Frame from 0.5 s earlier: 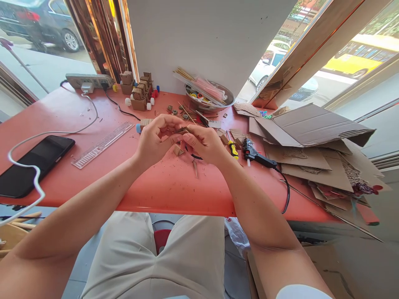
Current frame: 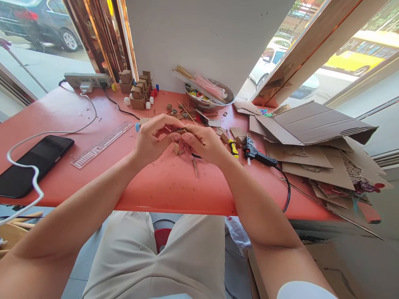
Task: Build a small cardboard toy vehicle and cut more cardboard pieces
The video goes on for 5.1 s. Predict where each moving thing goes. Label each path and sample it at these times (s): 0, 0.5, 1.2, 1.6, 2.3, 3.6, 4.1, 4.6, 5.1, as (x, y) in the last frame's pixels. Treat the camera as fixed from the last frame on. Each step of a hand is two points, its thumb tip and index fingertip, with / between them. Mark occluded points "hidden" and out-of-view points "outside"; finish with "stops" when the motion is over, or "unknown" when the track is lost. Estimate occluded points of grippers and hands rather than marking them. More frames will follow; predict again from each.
left hand: (185, 134)/(180, 130) (189, 140)/(174, 136) (191, 139)/(174, 134) (188, 138)/(170, 129) (190, 132)/(184, 131) (185, 123)/(193, 125) (186, 129)/(191, 130) (187, 127)/(185, 133) (185, 123)/(183, 132)
right hand: (176, 131)/(180, 143) (175, 136)/(180, 145) (178, 132)/(182, 148) (175, 133)/(178, 143) (176, 132)/(179, 136) (172, 124)/(180, 144) (171, 130)/(180, 147) (167, 131)/(177, 145) (166, 131)/(173, 144)

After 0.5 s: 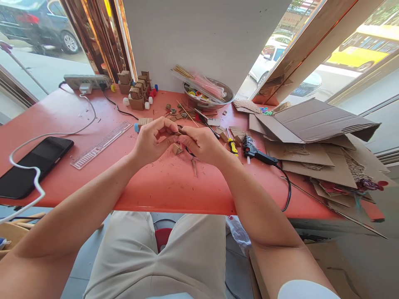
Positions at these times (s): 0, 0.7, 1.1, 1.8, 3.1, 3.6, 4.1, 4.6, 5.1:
left hand: (187, 140)/(172, 135) (189, 138)/(172, 133) (186, 138)/(168, 129) (187, 131)/(182, 130) (182, 123)/(191, 124) (183, 128)/(189, 130) (184, 126)/(183, 132) (182, 122)/(181, 131) (181, 129)/(178, 118)
right hand: (173, 135)/(179, 144) (176, 131)/(181, 147) (174, 132)/(177, 143) (175, 131)/(178, 136) (169, 124)/(179, 143) (169, 130)/(178, 146) (165, 130)/(176, 144) (164, 131)/(172, 144) (167, 134)/(185, 146)

